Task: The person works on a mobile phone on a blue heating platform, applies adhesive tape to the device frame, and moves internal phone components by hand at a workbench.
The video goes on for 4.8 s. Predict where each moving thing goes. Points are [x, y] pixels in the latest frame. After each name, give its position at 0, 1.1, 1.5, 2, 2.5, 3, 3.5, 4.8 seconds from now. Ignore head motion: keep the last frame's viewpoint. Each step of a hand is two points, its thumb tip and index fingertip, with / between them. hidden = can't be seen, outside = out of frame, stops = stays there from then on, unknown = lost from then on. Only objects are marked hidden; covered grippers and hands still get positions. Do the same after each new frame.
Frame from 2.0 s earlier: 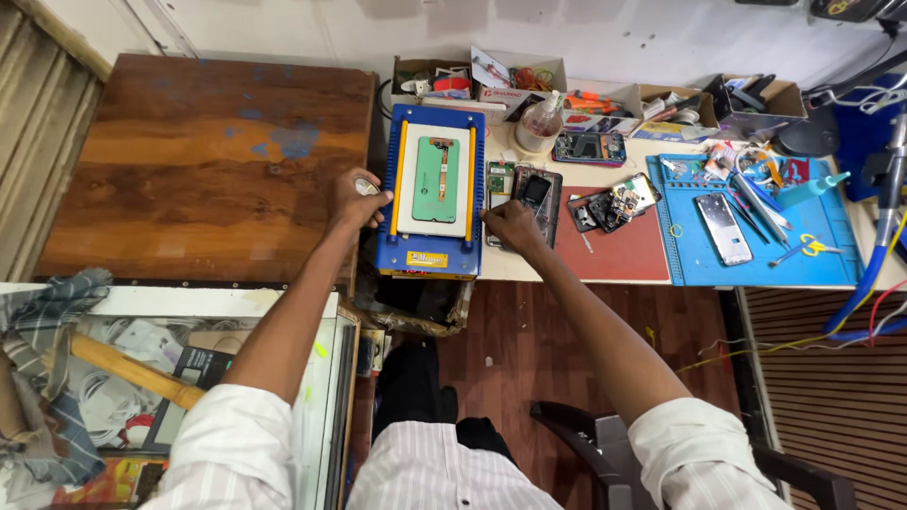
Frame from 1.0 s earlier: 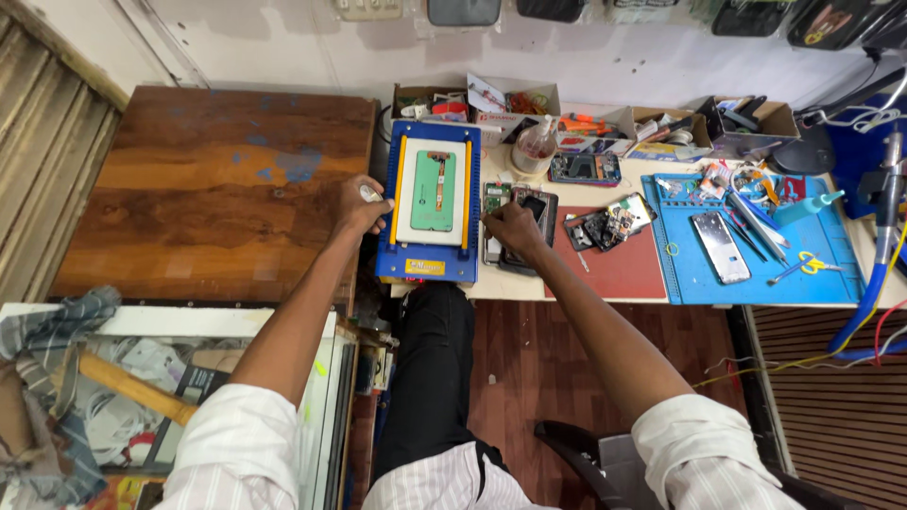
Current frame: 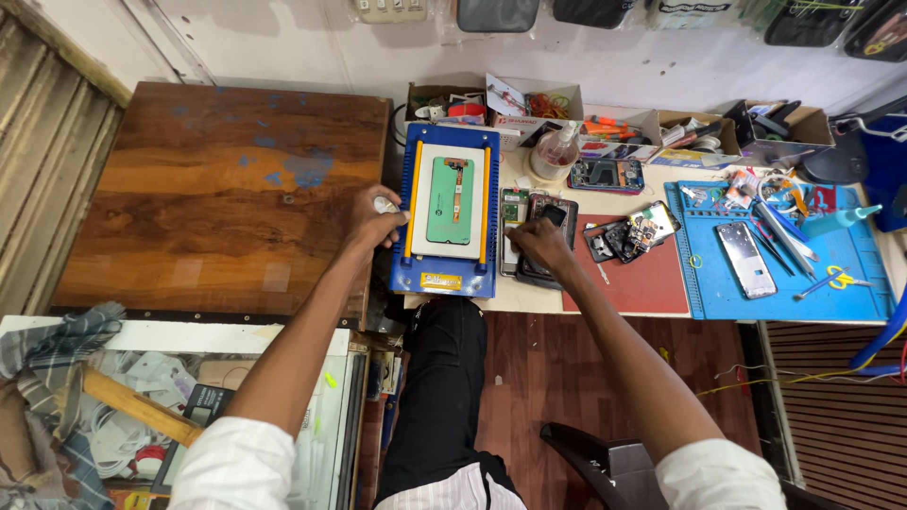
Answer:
small white spool of thin wire: [384, 205] [393, 197] [372, 232] [390, 202] [371, 229] [383, 204] [382, 215] [298, 242]
left hand: [406, 216]/[397, 204] [417, 210]/[406, 197] [398, 242]/[387, 230] [415, 211]/[404, 199] [398, 238]/[387, 227] [410, 213]/[398, 203] [408, 226]/[398, 215] [328, 247]/[316, 235]
right hand: [507, 228]/[517, 249] [517, 241]/[531, 266] [499, 214]/[510, 234] [509, 245]/[527, 270] [499, 216]/[513, 239] [504, 239]/[514, 262] [512, 230]/[524, 253] [506, 219]/[516, 239]

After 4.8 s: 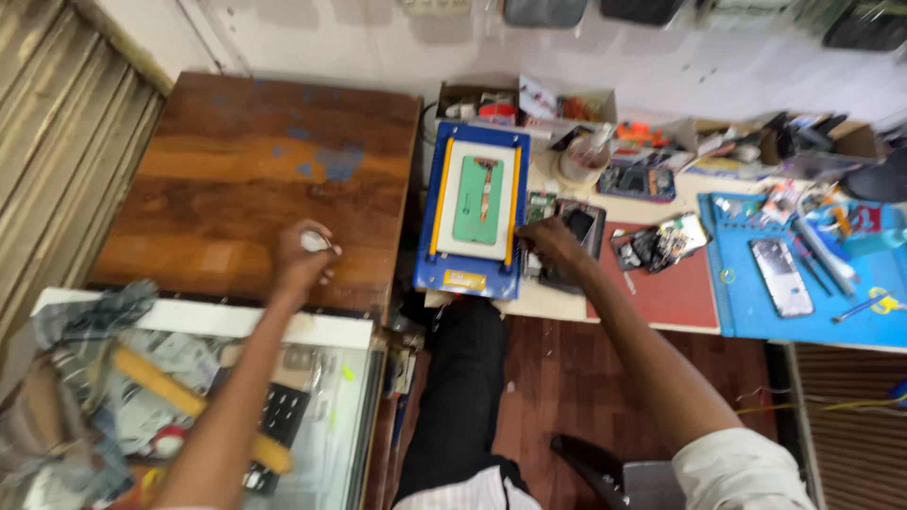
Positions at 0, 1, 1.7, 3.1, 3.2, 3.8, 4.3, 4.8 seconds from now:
small white spool of thin wire: [313, 241] [427, 221] [454, 242] [443, 227] [434, 222] [430, 227] [434, 233] [441, 233]
left hand: [342, 248]/[331, 235] [423, 181]/[446, 200] [467, 236]/[467, 229] [465, 251]/[465, 224] [457, 245]/[456, 223] [456, 246]/[448, 232] [458, 257]/[452, 241] [465, 255]/[458, 239]
right hand: [521, 229]/[530, 249] [496, 236]/[505, 190] [492, 289]/[487, 286] [513, 237]/[506, 228] [526, 215]/[523, 193] [521, 229]/[519, 233] [529, 229]/[528, 225] [570, 191]/[576, 166]

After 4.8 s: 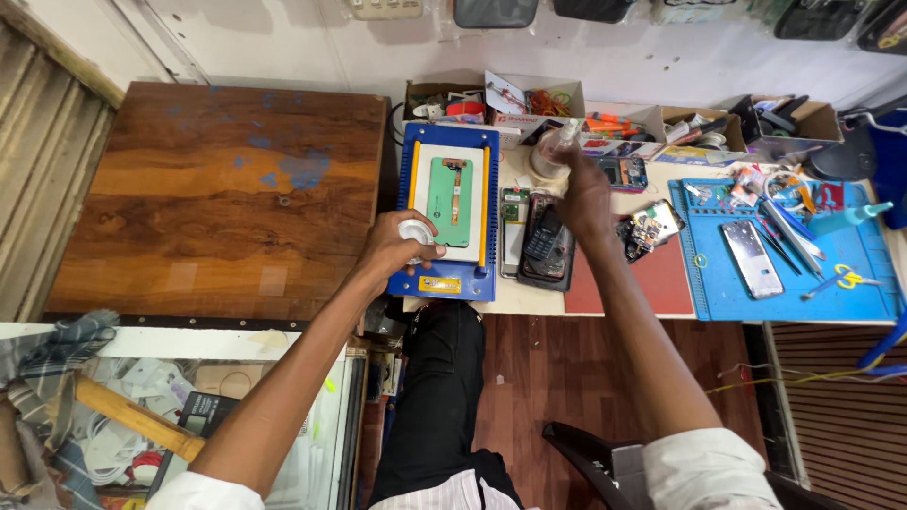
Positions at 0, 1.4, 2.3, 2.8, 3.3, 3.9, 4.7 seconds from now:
small white spool of thin wire: [415, 234] [430, 200] [401, 139] [382, 141] [386, 146] [386, 145] [387, 155]
left hand: [441, 254]/[434, 238] [449, 196]/[448, 186] [417, 147]/[409, 126] [414, 150]/[398, 147] [412, 157]/[404, 154] [412, 161]/[401, 156] [413, 170]/[403, 160]
right hand: [543, 181]/[548, 155] [501, 147]/[492, 156] [482, 143]/[484, 146] [460, 135]/[465, 137] [455, 136]/[462, 136] [462, 144]/[476, 147] [478, 177]/[489, 191]

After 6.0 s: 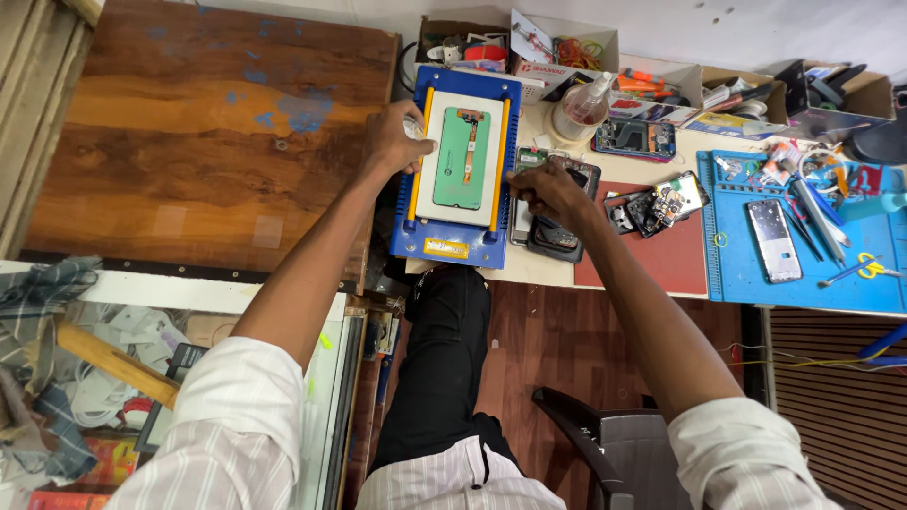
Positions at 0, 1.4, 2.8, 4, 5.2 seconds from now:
small white spool of thin wire: [412, 129] [382, 160] [378, 168] [380, 169] [424, 133]
left hand: [433, 146]/[420, 129] [408, 173]/[399, 163] [404, 182]/[395, 174] [406, 181]/[396, 174] [437, 154]/[430, 141]
right hand: [510, 176]/[518, 194] [498, 169]/[511, 184] [499, 175]/[510, 190] [494, 181]/[499, 199] [505, 219]/[506, 237]

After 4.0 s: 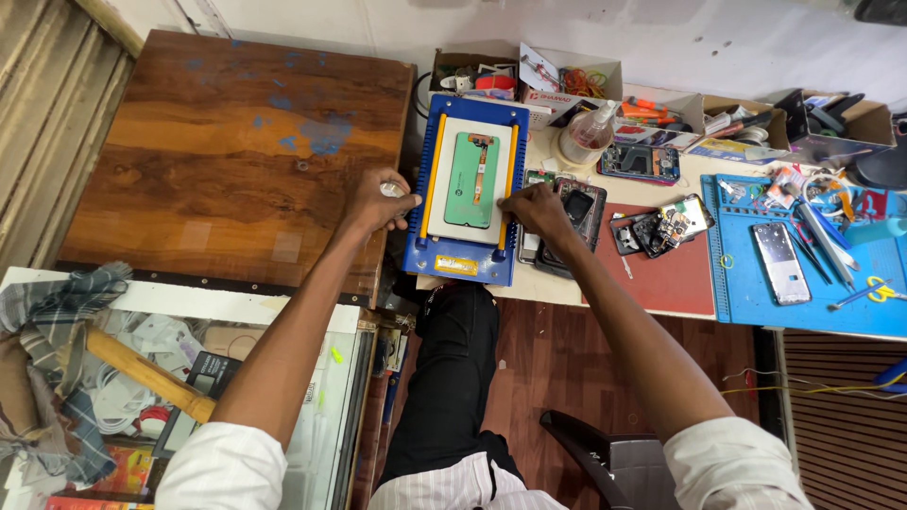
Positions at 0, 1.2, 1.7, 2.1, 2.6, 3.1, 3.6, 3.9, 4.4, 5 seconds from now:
small white spool of thin wire: [393, 190] [435, 156] [436, 156] [425, 167] [407, 182] [394, 213] [393, 202] [399, 185] [418, 166] [428, 162]
left hand: [417, 200]/[408, 194] [447, 176]/[441, 164] [446, 177]/[441, 158] [439, 182]/[431, 166] [424, 195]/[413, 179] [413, 222]/[401, 208] [414, 213]/[401, 198] [418, 198]/[407, 182] [435, 184]/[423, 166] [439, 181]/[430, 163]
right hand: [501, 202]/[506, 218] [512, 238]/[513, 255] [514, 245]/[508, 257] [516, 233]/[512, 245] [509, 212]/[514, 230] [497, 194]/[502, 209] [500, 200]/[506, 214] [505, 217]/[509, 233] [507, 237]/[508, 253] [510, 248]/[506, 257]

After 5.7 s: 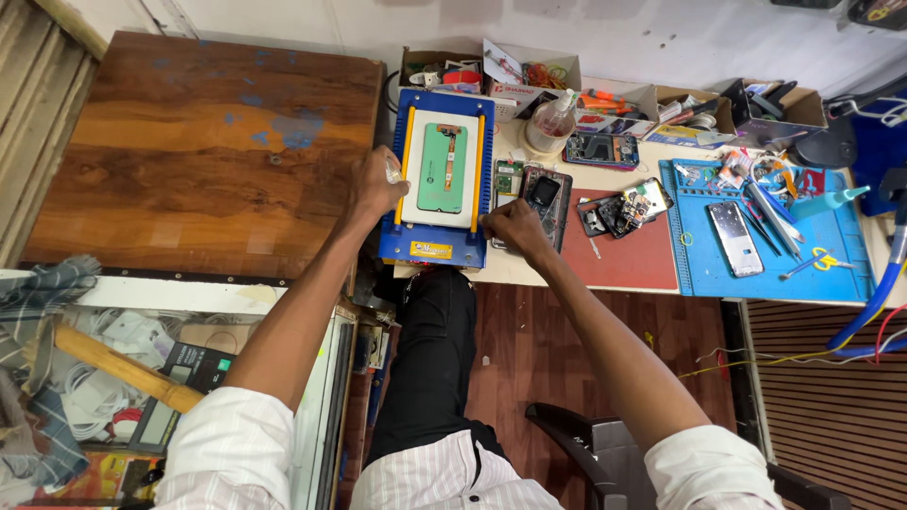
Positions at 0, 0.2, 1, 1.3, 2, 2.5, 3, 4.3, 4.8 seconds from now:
small white spool of thin wire: [393, 170] [391, 176] [354, 234] [337, 213] [395, 192] [406, 173] [399, 167] [414, 149] [414, 148]
left hand: [409, 184]/[394, 169] [406, 190]/[393, 173] [359, 238]/[351, 210] [362, 212]/[351, 201] [393, 176]/[403, 168] [396, 165]/[403, 146] [389, 160]/[390, 141] [409, 145]/[401, 126] [410, 144]/[401, 126]
right hand: [485, 219]/[488, 233] [483, 215]/[486, 227] [472, 194]/[479, 207] [478, 199]/[486, 214] [476, 209]/[470, 175] [410, 218]/[413, 217] [449, 236]/[446, 242] [471, 195]/[464, 197] [437, 192]/[452, 166]

